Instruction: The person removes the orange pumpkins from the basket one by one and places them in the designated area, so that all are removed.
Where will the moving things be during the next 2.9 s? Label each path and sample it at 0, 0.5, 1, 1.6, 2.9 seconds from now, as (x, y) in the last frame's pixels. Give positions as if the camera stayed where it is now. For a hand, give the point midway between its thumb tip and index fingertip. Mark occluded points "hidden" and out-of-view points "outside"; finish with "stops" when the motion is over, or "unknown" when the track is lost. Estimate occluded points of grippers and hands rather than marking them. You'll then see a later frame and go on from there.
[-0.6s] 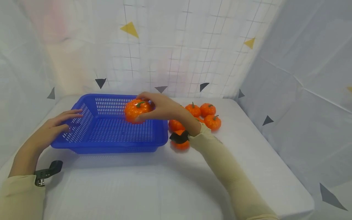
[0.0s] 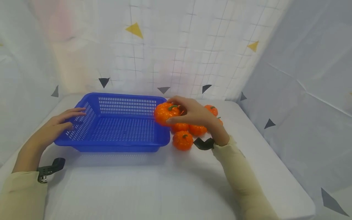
small orange pumpkin: (167, 114) (183, 118) (198, 124) (206, 136) (203, 144)
right hand: (169, 114) (186, 118) (202, 123) (209, 135) (207, 143)

